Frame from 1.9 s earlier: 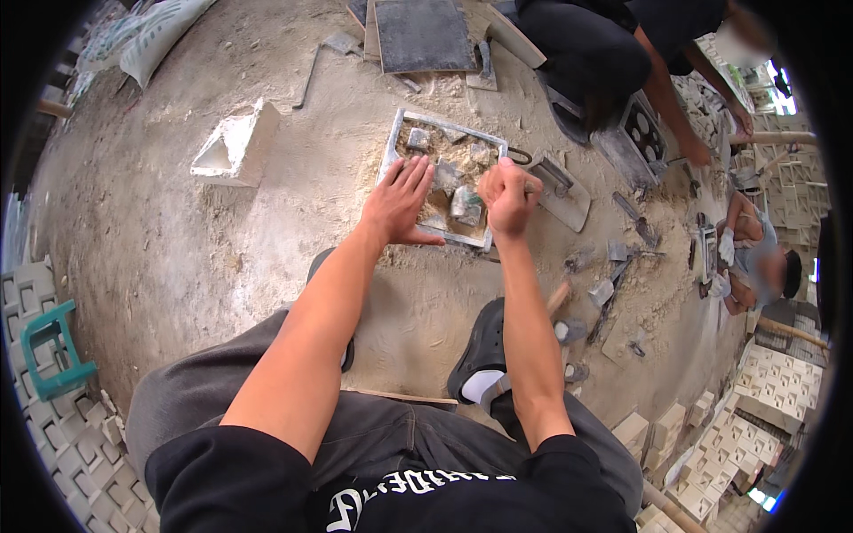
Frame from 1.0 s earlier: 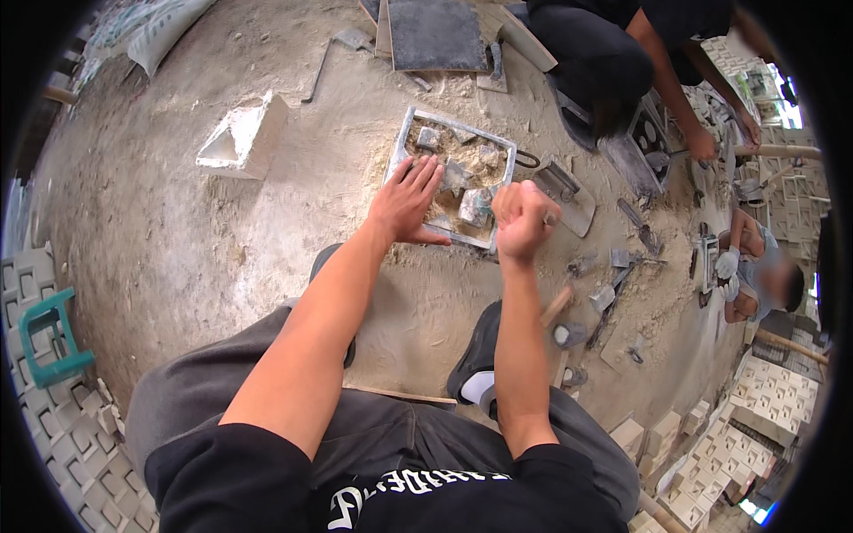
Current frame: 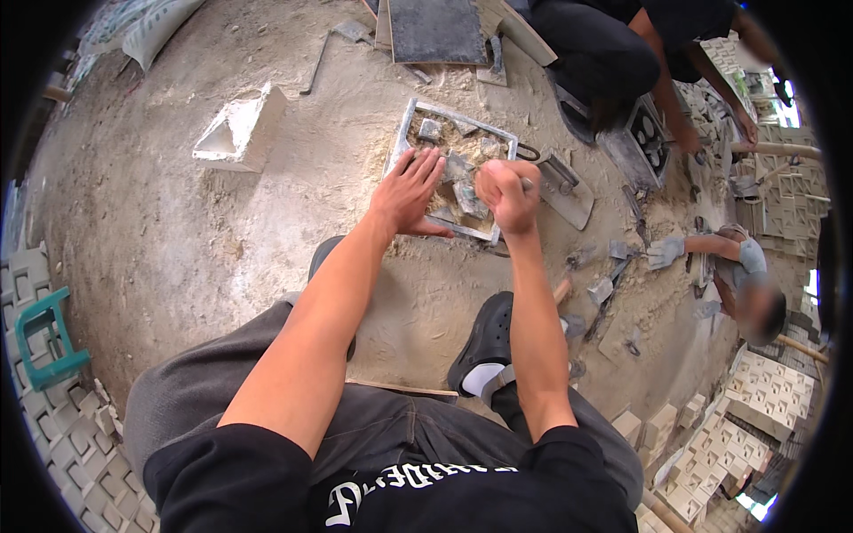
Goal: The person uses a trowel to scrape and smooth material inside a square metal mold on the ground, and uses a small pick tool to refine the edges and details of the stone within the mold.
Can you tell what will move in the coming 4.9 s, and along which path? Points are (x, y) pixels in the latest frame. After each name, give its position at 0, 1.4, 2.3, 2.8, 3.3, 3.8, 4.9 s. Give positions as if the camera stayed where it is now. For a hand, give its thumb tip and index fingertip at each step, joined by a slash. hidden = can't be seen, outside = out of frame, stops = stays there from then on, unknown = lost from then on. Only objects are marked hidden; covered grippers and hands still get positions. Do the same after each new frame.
metal tamping tool with green-banded handle: (476, 196) (466, 188) (462, 188) (450, 198) (450, 192) (456, 192) (461, 182)
right hand: (493, 164)/(501, 200) (483, 167)/(496, 199) (479, 138)/(475, 179) (461, 151)/(458, 183) (469, 136)/(459, 173) (487, 152)/(483, 190) (485, 128)/(481, 169)

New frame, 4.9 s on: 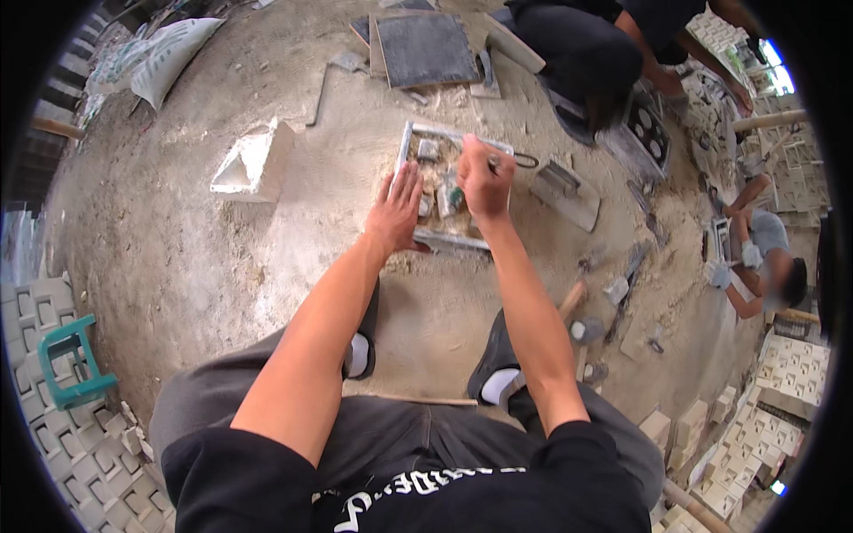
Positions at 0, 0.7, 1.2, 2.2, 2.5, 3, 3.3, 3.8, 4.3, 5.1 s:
metal tamping tool with green-banded handle: (456, 195) (456, 205) (453, 205) (466, 212) (474, 212) (485, 208) (490, 201) (484, 200) (474, 209) (474, 199)
right hand: (472, 141)/(474, 180) (473, 147)/(469, 186) (480, 158)/(469, 190) (498, 146)/(491, 189) (510, 167)/(493, 196) (502, 169)/(508, 205) (507, 173)/(517, 209) (497, 181)/(501, 209) (483, 175)/(489, 207) (492, 169)/(499, 201)

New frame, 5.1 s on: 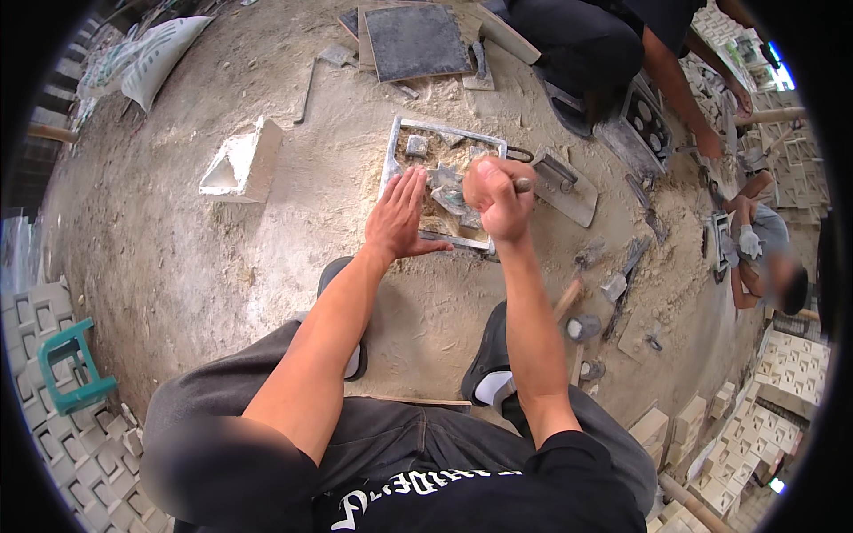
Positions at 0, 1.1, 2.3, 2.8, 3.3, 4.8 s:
metal tamping tool with green-banded handle: (460, 200) (437, 209) (512, 181) (496, 183) (499, 173) (488, 159)
right hand: (478, 167)/(488, 201) (432, 177)/(436, 204) (558, 140)/(545, 180) (528, 141)/(517, 171) (533, 129)/(521, 152) (513, 111)/(512, 146)

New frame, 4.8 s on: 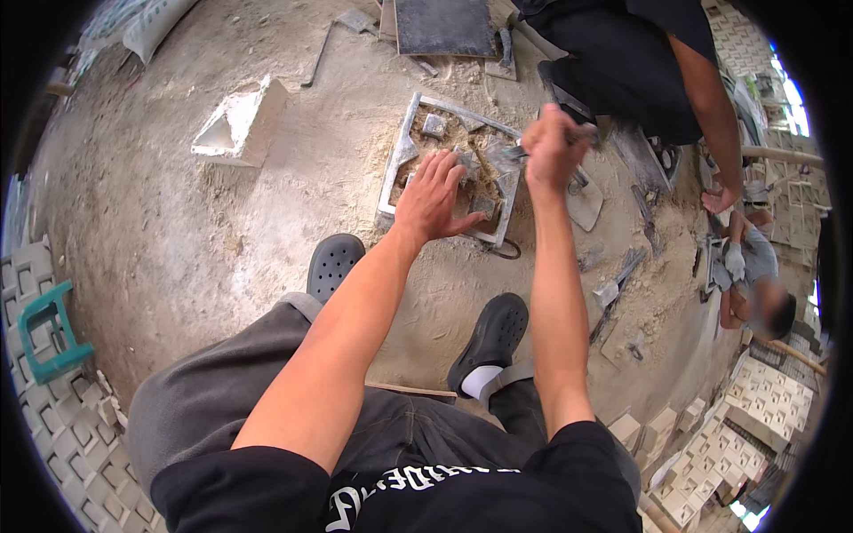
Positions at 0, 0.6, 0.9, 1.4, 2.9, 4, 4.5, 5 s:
metal tamping tool with green-banded handle: (516, 153) (538, 140) (519, 164) (511, 179) (537, 187) (505, 179) (506, 163) (515, 160)
right hand: (549, 108)/(543, 144) (595, 98)/(589, 142) (546, 125)/(556, 160) (544, 139)/(547, 178) (584, 144)/(576, 186) (541, 142)/(543, 176) (544, 128)/(539, 157) (542, 134)/(546, 164)

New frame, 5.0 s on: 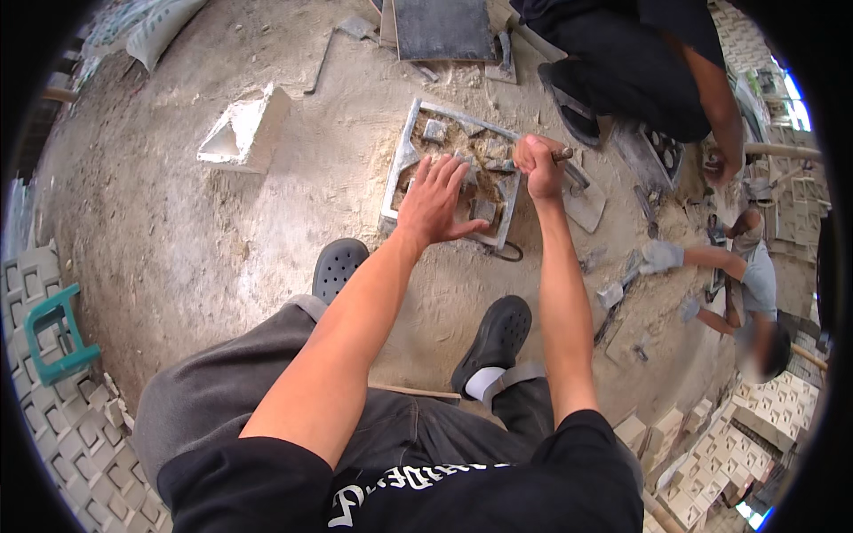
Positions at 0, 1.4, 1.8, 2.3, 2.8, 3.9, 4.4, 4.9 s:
metal tamping tool with green-banded handle: (508, 164) (535, 145) (519, 168) (520, 164) (513, 164) (505, 185) (508, 183) (508, 155)
right hand: (533, 137)/(538, 167) (585, 95)/(577, 131) (578, 127)/(549, 158) (579, 100)/(551, 143) (545, 96)/(528, 134) (543, 145)/(533, 182) (533, 139)/(526, 177) (529, 108)/(534, 144)

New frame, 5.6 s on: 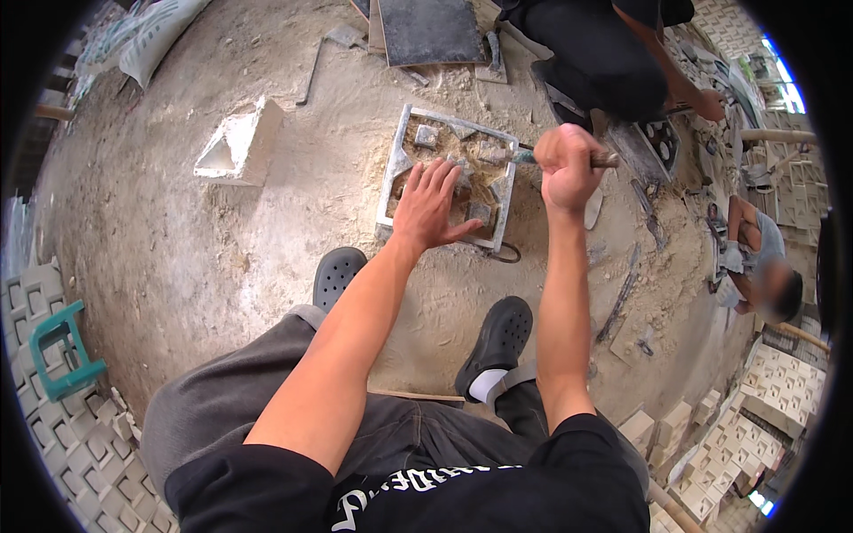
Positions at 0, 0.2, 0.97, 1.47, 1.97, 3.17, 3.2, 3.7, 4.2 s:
metal tamping tool with green-banded handle: (524, 157) (506, 170) (537, 110) (567, 125) (557, 136) (493, 133) (503, 128) (506, 114) (497, 109)
right hand: (557, 127)/(557, 162) (523, 134)/(523, 163) (553, 64)/(554, 93) (609, 86)/(594, 110) (609, 95)/(584, 125) (537, 70)/(520, 107) (551, 66)/(531, 103) (550, 48)/(527, 82) (536, 53)/(528, 100)

